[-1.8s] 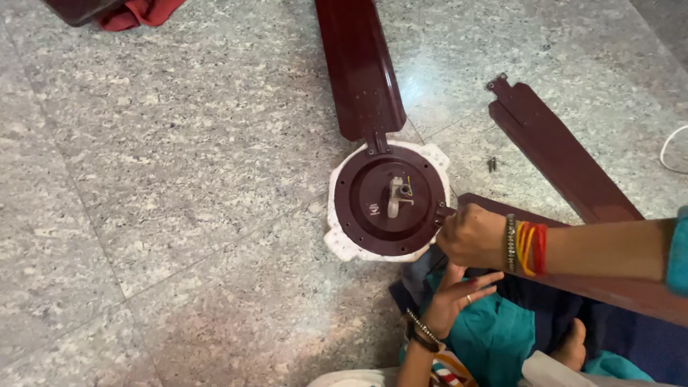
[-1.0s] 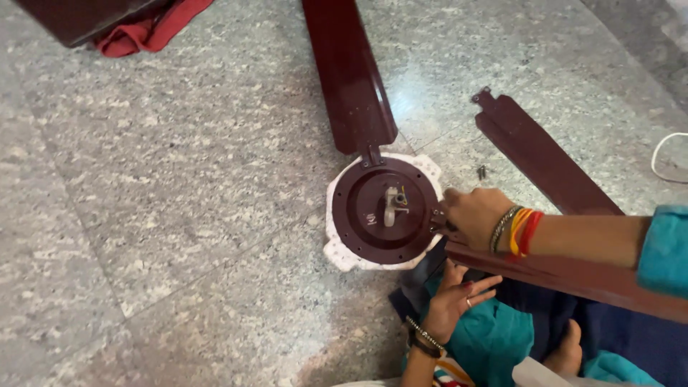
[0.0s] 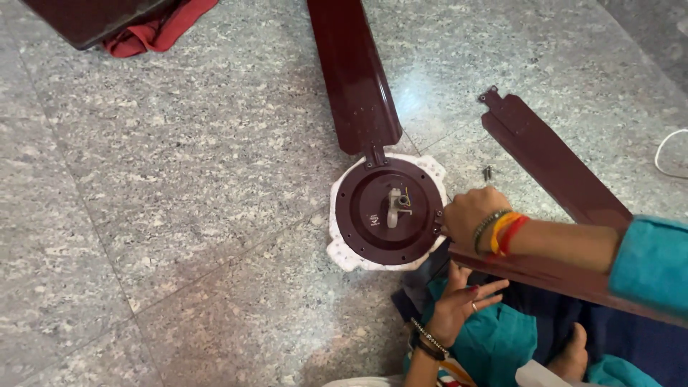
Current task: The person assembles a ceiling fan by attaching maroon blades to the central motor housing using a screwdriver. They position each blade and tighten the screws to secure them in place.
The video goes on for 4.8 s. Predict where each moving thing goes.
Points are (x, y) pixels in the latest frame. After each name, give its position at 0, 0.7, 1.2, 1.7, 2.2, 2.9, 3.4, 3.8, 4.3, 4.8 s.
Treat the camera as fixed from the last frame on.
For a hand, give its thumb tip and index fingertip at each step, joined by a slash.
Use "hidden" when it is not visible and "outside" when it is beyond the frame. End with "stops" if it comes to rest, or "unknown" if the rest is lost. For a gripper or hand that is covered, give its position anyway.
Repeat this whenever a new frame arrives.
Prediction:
maroon fan motor housing on white foam: (389, 212) (389, 212) (392, 219) (393, 227) (402, 231) (408, 213) (408, 206) (413, 201) (421, 201) (421, 201)
maroon fan blade: (354, 73) (354, 73) (366, 39) (347, 53) (285, 81) (217, 150) (204, 195) (202, 207) stops
maroon fan blade: (581, 279) (610, 271) (597, 262) (595, 244) (597, 149) (518, 50) (476, 39) (482, 46) stops
black-handled screwdriver: hidden (487, 229) (467, 239) (467, 240) (471, 207) (443, 157) (455, 120) (469, 150) stops
left hand: (476, 286)/(461, 241) (444, 289)/(451, 282) (355, 141)/(322, 128) (345, 159)/(336, 151) (333, 192)/(326, 188) (335, 227)/(324, 222) (353, 248)/(327, 247) (402, 281)/(371, 249) (407, 279)/(381, 249) (407, 280)/(380, 250)
right hand: (470, 245)/(481, 227) (476, 269)/(492, 232) (476, 288)/(481, 228) (487, 282)/(475, 220) (504, 235)/(475, 188) (497, 157)/(442, 140) (474, 133)/(464, 105) (491, 149)/(476, 136) stops

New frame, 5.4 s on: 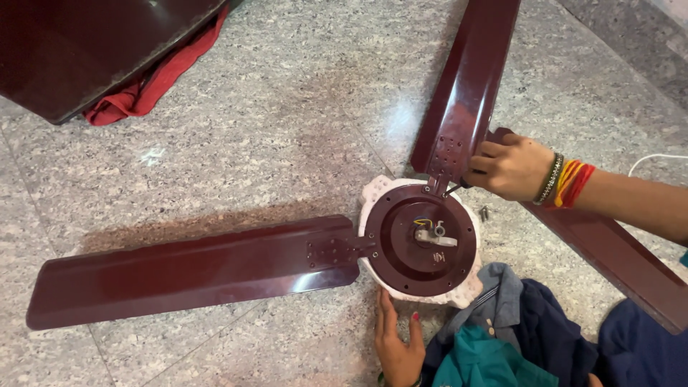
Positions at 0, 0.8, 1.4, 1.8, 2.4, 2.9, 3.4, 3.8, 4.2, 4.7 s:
maroon fan motor housing on white foam: (420, 240) (420, 240) (420, 240) (420, 240) (414, 235) (412, 223) (425, 197) (417, 197) stops
maroon fan blade: (196, 273) (196, 273) (196, 273) (196, 273) (201, 266) (206, 274) (226, 268) (218, 280) stops
maroon fan blade: (470, 84) (470, 84) (470, 84) (470, 84) (470, 84) (452, 72) (461, 50) (453, 63) stops
maroon fan blade: (593, 235) (593, 235) (593, 235) (593, 235) (593, 235) (593, 235) (577, 217) (573, 216) (600, 241) (569, 330)
black-handled screwdriver: (464, 183) (448, 192) (452, 184) (465, 195) (481, 210) (466, 196) (547, 176) (556, 177) (587, 170) (543, 257)
left hand: (413, 316)/(382, 288) (414, 317)/(380, 289) (417, 315)/(385, 285) (416, 311)/(381, 285) (428, 298)/(366, 277) (416, 285)/(369, 268) (432, 254)/(379, 243) (458, 291)/(436, 268) (470, 298)/(462, 278) (503, 291)/(503, 282)
right hand: (484, 178)/(466, 173) (457, 190)/(474, 191) (471, 188)/(461, 169) (462, 191)/(472, 187) (466, 236)/(481, 231) (455, 225)/(462, 207) (518, 210)/(556, 176) (529, 215)/(568, 181) (568, 188)/(582, 175) (531, 277)/(531, 264)

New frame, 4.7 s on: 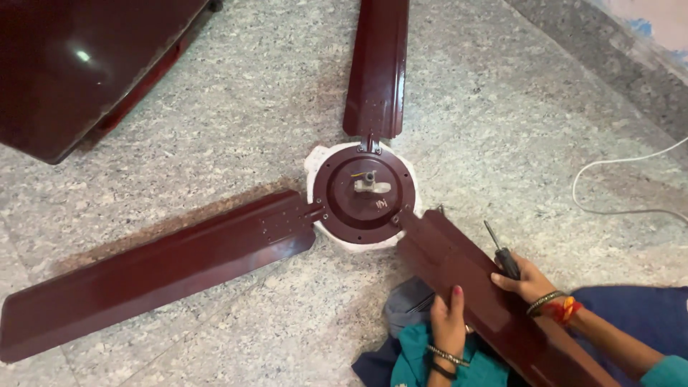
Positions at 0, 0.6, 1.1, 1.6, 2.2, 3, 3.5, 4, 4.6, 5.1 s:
black-handled screwdriver: (503, 256) (453, 198) (441, 202) (456, 183) (416, 203) (402, 208) (443, 198) (432, 202) (422, 201) (414, 203)
small dark screw: (441, 211) (441, 211) (429, 210) (442, 198) (407, 212) (401, 212) stops
right hand: (492, 276)/(493, 264) (447, 210)/(449, 201) (436, 214)/(434, 201) (447, 197)/(444, 192) (413, 215)/(417, 205) (402, 221)/(404, 201) (452, 207)/(440, 192) (446, 204)/(433, 199) (438, 198)/(425, 192) (430, 205)/(416, 187)

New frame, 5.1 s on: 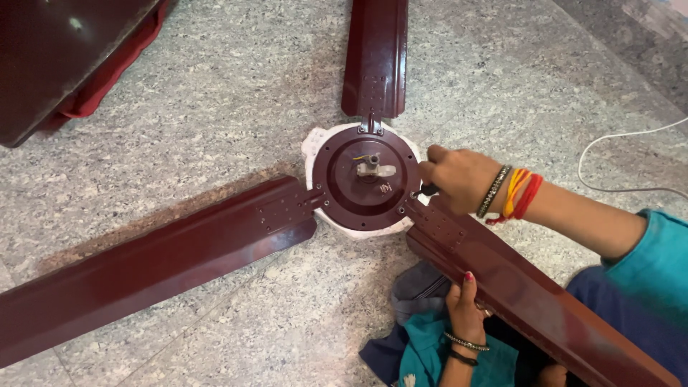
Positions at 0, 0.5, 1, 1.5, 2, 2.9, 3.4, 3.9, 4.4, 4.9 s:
left hand: (468, 274)/(477, 272) (472, 279)/(476, 273) (440, 318)/(428, 292) (486, 287)/(493, 297) (486, 289)/(492, 302) (483, 289)/(485, 308) (484, 289)/(489, 307) (483, 289)/(494, 290) stops
right hand: (444, 191)/(429, 173) (443, 183)/(428, 162) (446, 182)/(438, 165) (438, 191)/(431, 165) (436, 189)/(436, 159) (433, 188)/(432, 164) (438, 181)/(438, 161) (437, 189)/(442, 169) (425, 194)/(436, 168) (430, 176)/(444, 160)

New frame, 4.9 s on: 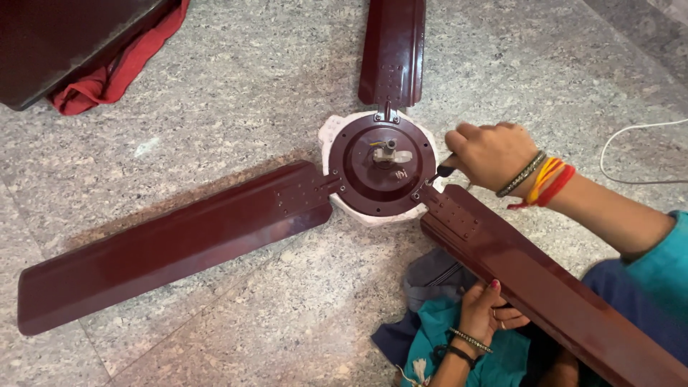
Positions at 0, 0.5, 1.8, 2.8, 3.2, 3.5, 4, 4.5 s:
right hand: (444, 164)/(457, 149) (440, 166)/(462, 152) (435, 179)/(443, 157) (449, 175)/(439, 154) (439, 177)/(440, 153) (446, 164)/(455, 147) (451, 175)/(450, 153) (443, 174)/(451, 157)

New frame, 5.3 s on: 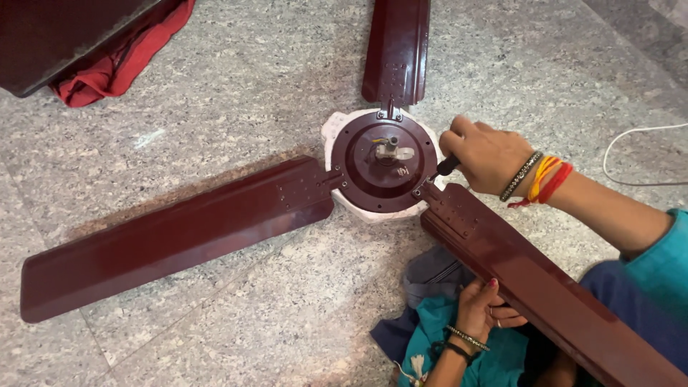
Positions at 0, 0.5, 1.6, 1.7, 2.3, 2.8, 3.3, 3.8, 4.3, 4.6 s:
left hand: (492, 278)/(505, 274) (492, 278)/(505, 276) (491, 278)/(502, 275) (492, 277)/(502, 274) (491, 276)/(503, 275) (492, 280)/(496, 273) (473, 332)/(469, 299) outside/(570, 367) outside/(583, 380) (560, 385)/(569, 369)
right hand: (456, 164)/(445, 145) (453, 172)/(447, 148) (447, 173)/(448, 156) (438, 171)/(453, 150) (437, 153)/(458, 144) (439, 154)/(451, 139) (448, 156)/(461, 140) (439, 163)/(443, 144) (436, 165)/(435, 144) (433, 167)/(444, 149)

